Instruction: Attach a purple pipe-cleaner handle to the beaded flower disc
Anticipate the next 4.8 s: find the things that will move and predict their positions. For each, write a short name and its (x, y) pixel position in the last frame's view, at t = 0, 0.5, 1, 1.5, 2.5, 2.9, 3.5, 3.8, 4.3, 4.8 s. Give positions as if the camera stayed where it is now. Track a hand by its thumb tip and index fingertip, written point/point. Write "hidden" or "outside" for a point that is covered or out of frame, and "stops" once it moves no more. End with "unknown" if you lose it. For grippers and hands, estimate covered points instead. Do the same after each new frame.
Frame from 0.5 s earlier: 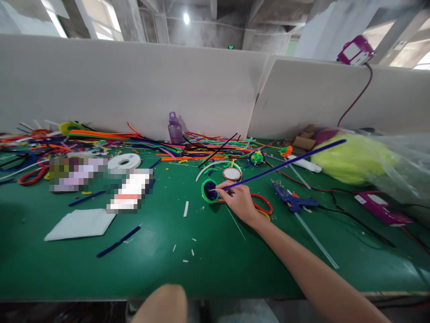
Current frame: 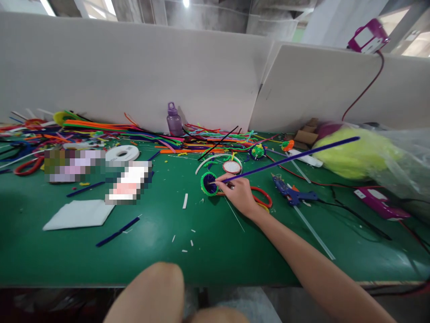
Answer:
green-rimmed flower disc on a stick: (209, 184) (209, 182) (210, 181) (209, 181) (210, 181) (208, 180) (208, 183) (209, 184) (210, 180) (209, 175)
long purple pipe cleaner: (288, 160) (286, 158) (288, 158) (285, 161) (279, 170) (267, 157) (264, 142) (259, 142) (267, 152) (275, 152)
right hand: (217, 182)/(215, 183) (217, 181)/(215, 183) (219, 180)/(217, 181) (220, 180)/(217, 178) (217, 181)/(214, 181) (221, 178)/(220, 180) (220, 178)/(218, 175) (221, 178)/(220, 178) (223, 176)/(222, 176) (225, 176)/(224, 174)

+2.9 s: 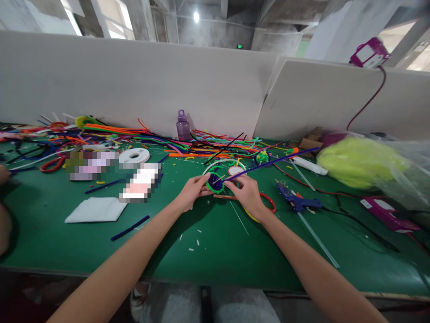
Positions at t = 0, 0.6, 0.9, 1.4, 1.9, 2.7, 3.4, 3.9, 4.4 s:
green-rimmed flower disc on a stick: (215, 182) (215, 186) (217, 186) (217, 182) (217, 178) (219, 179) (223, 173) (224, 172) (212, 175)
long purple pipe cleaner: (272, 162) (269, 148) (264, 148) (272, 158) (280, 158) (300, 179) (252, 179) (276, 181) (257, 183)
left hand: (212, 174)/(215, 181) (213, 175)/(215, 184) (214, 176)/(216, 185) (213, 175)/(217, 180) (216, 182)/(216, 171) (219, 188)/(219, 173) (213, 178)/(212, 173) (217, 183)/(215, 189) (224, 187)/(226, 188)

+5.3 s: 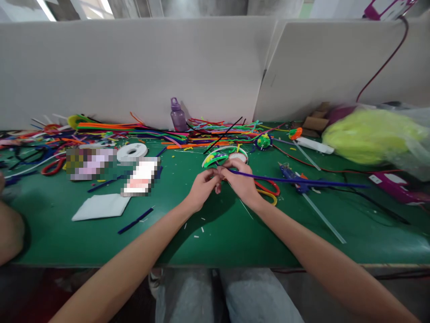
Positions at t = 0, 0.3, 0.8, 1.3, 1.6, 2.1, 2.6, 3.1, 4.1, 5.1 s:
green-rimmed flower disc on a stick: (215, 161) (215, 160) (218, 158) (217, 163) (216, 163) (215, 166) (220, 167) (218, 169) (221, 170) (217, 179)
long purple pipe cleaner: (296, 181) (290, 179) (273, 168) (258, 151) (279, 161) (257, 163) (283, 228) (313, 214) (278, 130) (278, 134)
left hand: (223, 178)/(223, 178) (223, 179)/(224, 179) (226, 175)/(225, 178) (228, 178)/(228, 182) (227, 178)/(224, 184) (226, 177)/(226, 183) (210, 163)/(215, 163) (222, 172)/(222, 164) (216, 167)/(222, 161) (218, 167)/(229, 176)
right hand: (220, 168)/(223, 171) (224, 164)/(226, 170) (226, 160)/(229, 167) (222, 164)/(227, 176) (224, 167)/(226, 176) (221, 167)/(221, 175) (227, 169)/(227, 177) (224, 174)/(225, 180) (225, 173)/(227, 179) (222, 175)/(221, 177)

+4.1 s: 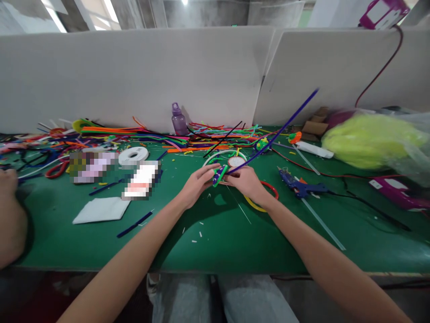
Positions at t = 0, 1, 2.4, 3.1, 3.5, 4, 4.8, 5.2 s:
green-rimmed flower disc on a stick: (220, 175) (215, 184) (215, 175) (218, 183) stops
long purple pipe cleaner: (275, 136) (275, 140) (258, 230) (269, 159) (292, 211) (271, 157) (261, 155) (279, 142)
left hand: (215, 172)/(221, 166) (217, 172)/(227, 180) (210, 168)/(217, 164) (221, 197)/(226, 169) (214, 174)/(218, 163) (223, 194)/(225, 171) (221, 190)/(223, 170) (215, 174)/(220, 167)

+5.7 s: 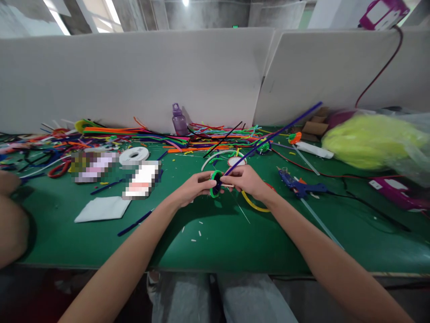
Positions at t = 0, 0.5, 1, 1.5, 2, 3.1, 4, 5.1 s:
long purple pipe cleaner: (270, 137) (247, 157) (255, 156) (248, 146) (248, 152) (236, 118) (227, 157) (264, 143)
left hand: (218, 183)/(223, 176) (220, 192)/(221, 167) (211, 172)/(219, 165) (221, 184)/(224, 170) (226, 196)/(226, 170) (200, 164)/(208, 157) (223, 187)/(220, 162) (224, 194)/(220, 166)

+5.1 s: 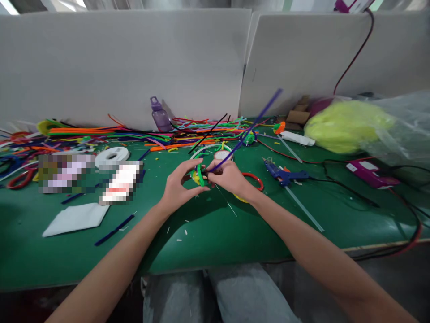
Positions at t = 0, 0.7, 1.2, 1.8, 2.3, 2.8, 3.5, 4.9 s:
long purple pipe cleaner: (245, 135) (189, 241) (210, 131) (208, 106) (194, 141) (182, 117) (193, 110) (264, 151)
left hand: (208, 190)/(202, 161) (198, 170)/(202, 159) (210, 192)/(211, 169) (194, 167)/(202, 159) (210, 194)/(214, 171) (201, 174)/(204, 163) (200, 175)/(203, 161) (204, 185)/(205, 165)
right hand: (208, 176)/(206, 174) (207, 176)/(202, 178) (207, 175)/(213, 181) (207, 172)/(214, 178) (207, 179)/(214, 184) (205, 176)/(212, 180) stops

